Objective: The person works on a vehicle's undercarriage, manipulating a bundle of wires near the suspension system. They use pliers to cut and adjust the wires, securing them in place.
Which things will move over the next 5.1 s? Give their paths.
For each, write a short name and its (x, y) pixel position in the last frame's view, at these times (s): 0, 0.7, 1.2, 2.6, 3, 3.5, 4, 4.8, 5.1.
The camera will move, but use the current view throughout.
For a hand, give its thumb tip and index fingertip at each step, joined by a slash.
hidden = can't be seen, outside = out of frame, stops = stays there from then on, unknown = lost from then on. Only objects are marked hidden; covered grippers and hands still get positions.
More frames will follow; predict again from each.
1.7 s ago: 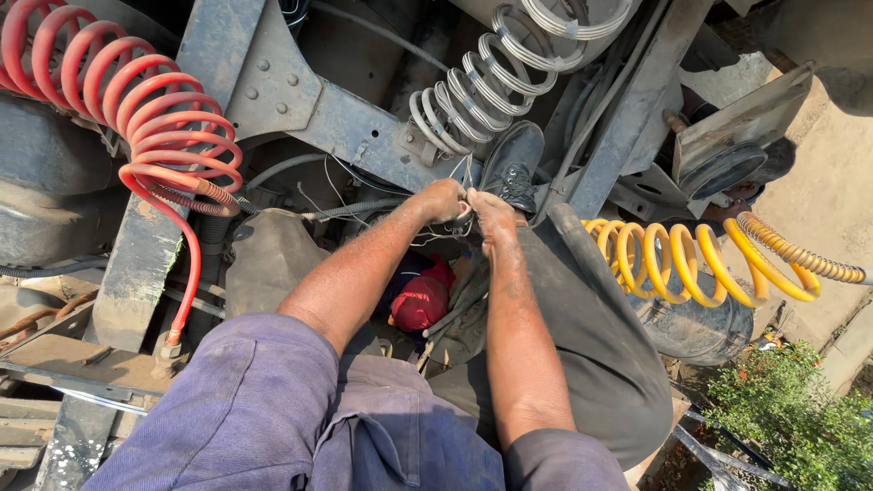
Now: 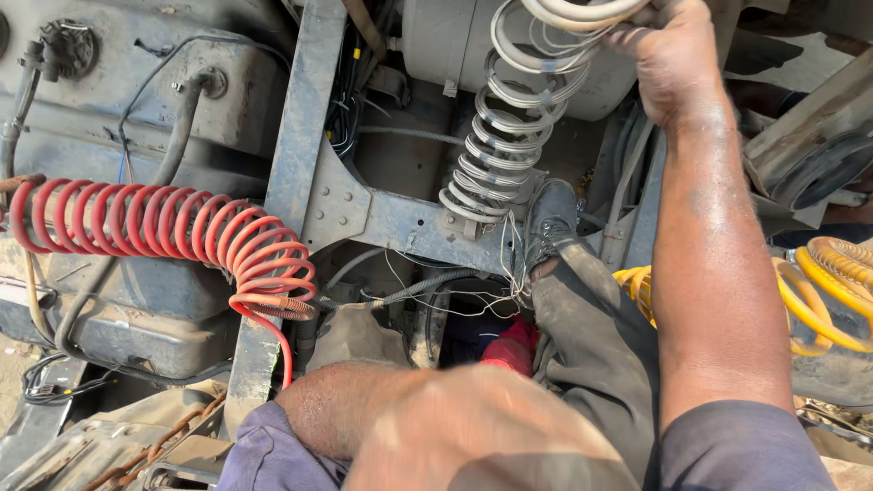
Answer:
grey coiled cable: (518, 102) (542, 111) (561, 29) outside outside outside outside outside outside
right hand: (623, 36)/outside outside outside outside outside outside outside outside outside

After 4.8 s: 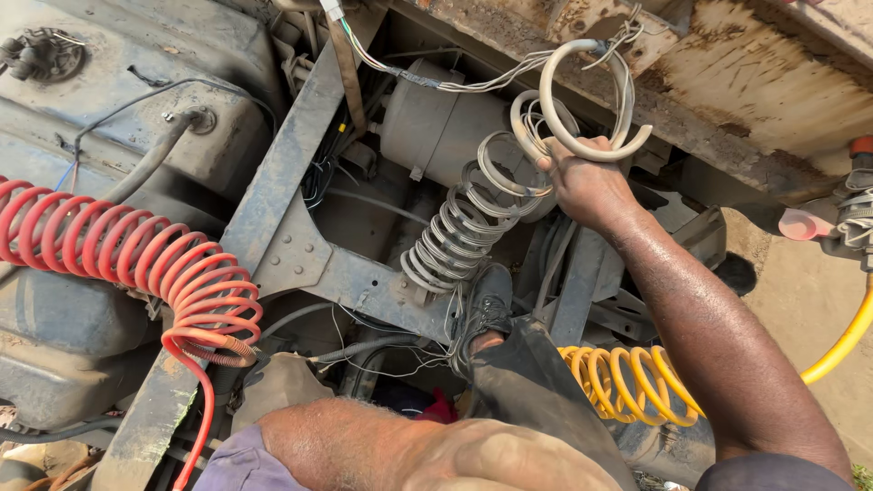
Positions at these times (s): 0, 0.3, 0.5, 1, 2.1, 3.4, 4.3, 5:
black electrical tape roll: hidden hidden (528, 223) (530, 172) hidden (586, 160) (584, 165) (573, 194)
grey coiled cable: (498, 191) (493, 196) (499, 183) (531, 187) (527, 208) (547, 198) (553, 193) (564, 183)
left hand: outside outside (516, 249)/(526, 231) (554, 167)/(564, 159) (563, 121)/(549, 120) (570, 131)/(570, 136) (577, 128)/(579, 147) (580, 119)/(568, 131)
right hand: (539, 156)/(549, 159) (543, 167)/(544, 169) (567, 159)/(556, 153) (564, 153)/(579, 144) (558, 185)/(572, 159) (600, 135)/(631, 121) (603, 142)/(638, 121) (604, 141)/(648, 122)

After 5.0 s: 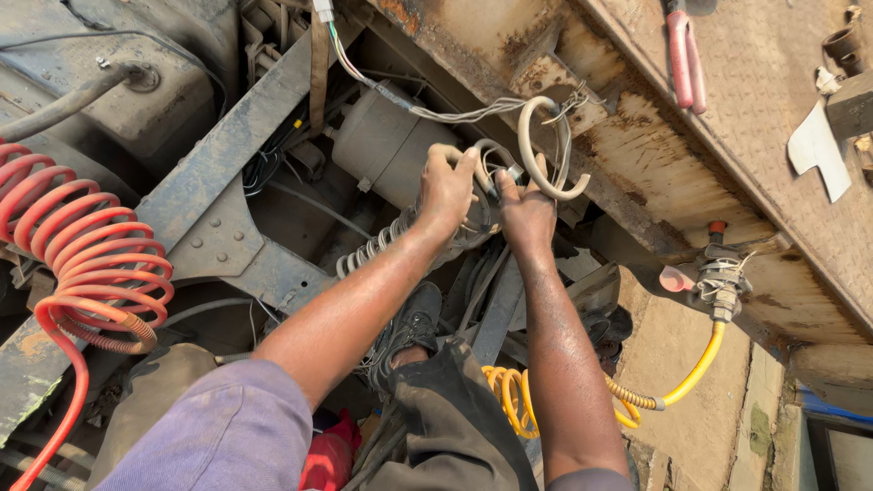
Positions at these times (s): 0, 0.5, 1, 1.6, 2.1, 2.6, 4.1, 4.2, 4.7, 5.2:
black electrical tape roll: (470, 217) (459, 234) (231, 310) (268, 366) (320, 344) (367, 324) hidden hidden (351, 349) (337, 385)
bundle of thin white wires: (342, 373) (342, 373) (342, 373) (354, 356) (374, 351) (378, 335) (371, 342) (373, 341) (360, 344) (349, 387)
grey coiled cable: (471, 211) (375, 251) (385, 301) (412, 187) stops
left hand: (483, 160)/(475, 168) (477, 212)/(463, 233) (256, 292)/(270, 291) (295, 375)/(288, 351) (387, 329)/(382, 327) (387, 301)/(386, 316) (407, 327)/(364, 329) (407, 325)/(367, 331) (384, 336)/(363, 341) (378, 344)/(374, 351)
right hand: (500, 180)/(536, 174) (499, 189)/(509, 190) (443, 269)/(439, 250) (356, 327)/(355, 322) (378, 330)/(373, 332) (394, 324)/(391, 327) (359, 348)/(362, 343) (362, 346)/(363, 340) (357, 356)/(372, 342) (354, 368)/(368, 368)

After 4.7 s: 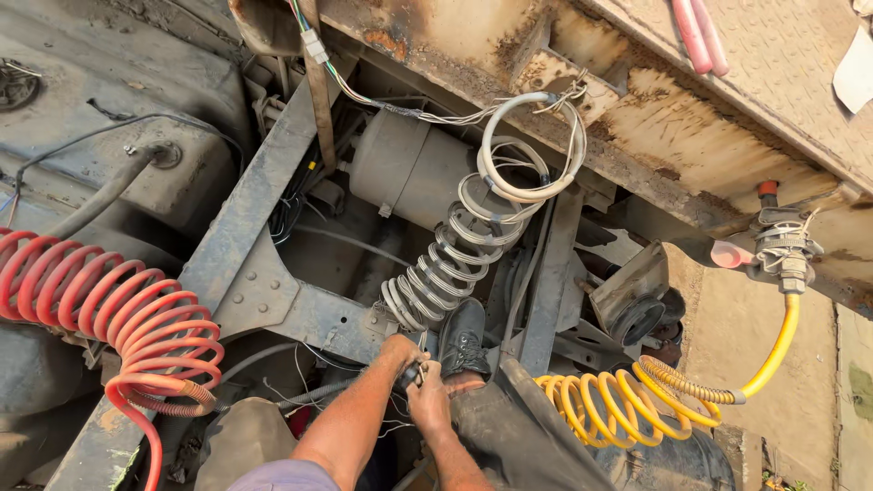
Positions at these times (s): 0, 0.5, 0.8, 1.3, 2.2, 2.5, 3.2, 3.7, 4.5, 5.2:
black electrical tape roll: (411, 374) (405, 406) (386, 412) (392, 437) (385, 432) (391, 438) (381, 441) (377, 454) (392, 453) (403, 460)
bundle of thin white wires: (417, 368) (416, 403) (400, 406) (401, 451) (392, 452) (378, 462) (366, 473) (377, 457) (384, 461) (384, 467)
left hand: (436, 358)/(419, 365) (432, 366)/(430, 372) (416, 381)/(397, 388) (425, 395)/(421, 399) (414, 403)/(414, 399) (413, 405)/(406, 403) (410, 422)/(406, 407) (399, 436)/(388, 436) (418, 430)/(401, 435) (416, 446)/(409, 436)
right hand: (417, 378)/(427, 365) (416, 389)/(427, 388) (402, 421)/(407, 394) (406, 419)/(424, 405) (405, 426)/(416, 411) (393, 440)/(405, 412) (373, 455)/(399, 414) (376, 452)/(396, 428) (390, 460)/(406, 436) (394, 458)/(416, 427)

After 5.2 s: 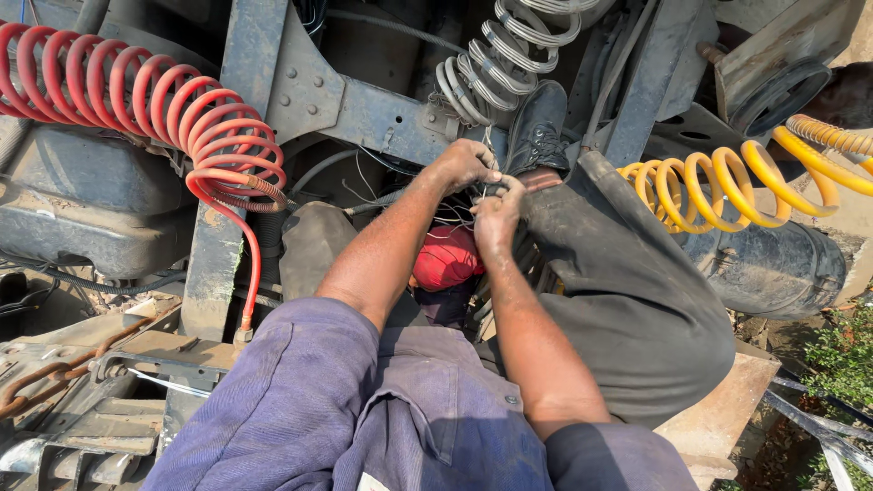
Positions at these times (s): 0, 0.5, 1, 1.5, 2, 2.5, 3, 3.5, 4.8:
black electrical tape roll: (496, 191) (505, 199) (491, 200) (493, 186) (487, 183) (468, 189) (475, 176) (478, 239) (450, 285)
bundle of thin white wires: (482, 188) (479, 196) (484, 197) (478, 197) (478, 193) (476, 189) (478, 191) (493, 181) (465, 214)
left hand: (508, 177)/(501, 171) (505, 166)/(500, 168) (498, 186)/(482, 176) (500, 176)/(500, 175) (490, 168)/(486, 166) (486, 171)/(472, 169) (485, 172)/(479, 160) (490, 209)/(490, 207) (444, 277)/(438, 271)
right hand: (488, 189)/(507, 164) (499, 198)/(507, 179) (480, 200)/(499, 176) (490, 191)/(507, 165) (488, 174)/(509, 159) (454, 205)/(502, 157) (478, 168)/(480, 169) (497, 152)/(498, 157) (469, 165)/(460, 171)

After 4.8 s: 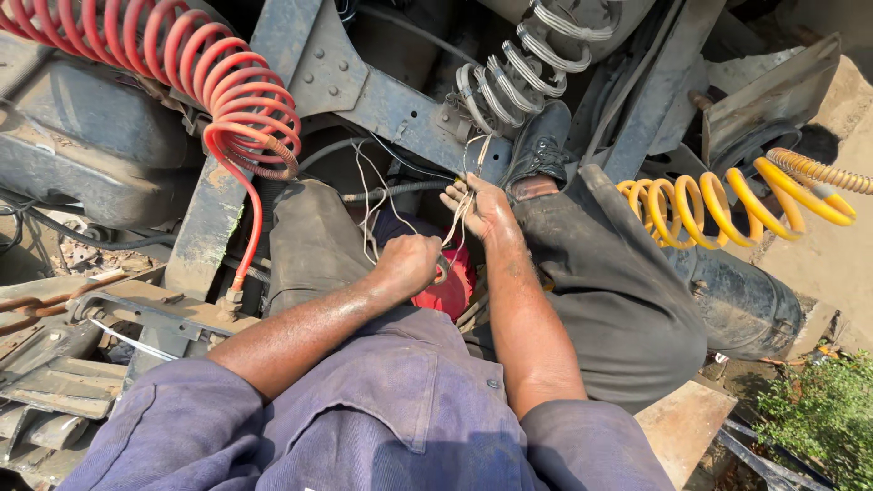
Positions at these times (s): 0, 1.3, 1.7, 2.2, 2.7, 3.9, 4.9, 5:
black electrical tape roll: (439, 269) (451, 187) (442, 205) (455, 217) (437, 187) (418, 106) outside outside
bundle of thin white wires: (461, 207) (451, 237) (446, 232) (459, 219) (458, 208) (383, 135) outside outside
left hand: (435, 260)/(430, 254) (465, 182)/(470, 186) (451, 203)/(455, 206) (461, 213)/(461, 212) (450, 188)/(464, 173) (424, 111)/(436, 111) outside outside
right hand: (470, 164)/(461, 168) (449, 226)/(442, 228) (461, 213)/(447, 202) (488, 179)/(476, 174) (489, 164)/(480, 166) (495, 137)/(509, 123) (481, 65)/(481, 91) (477, 68)/(476, 96)

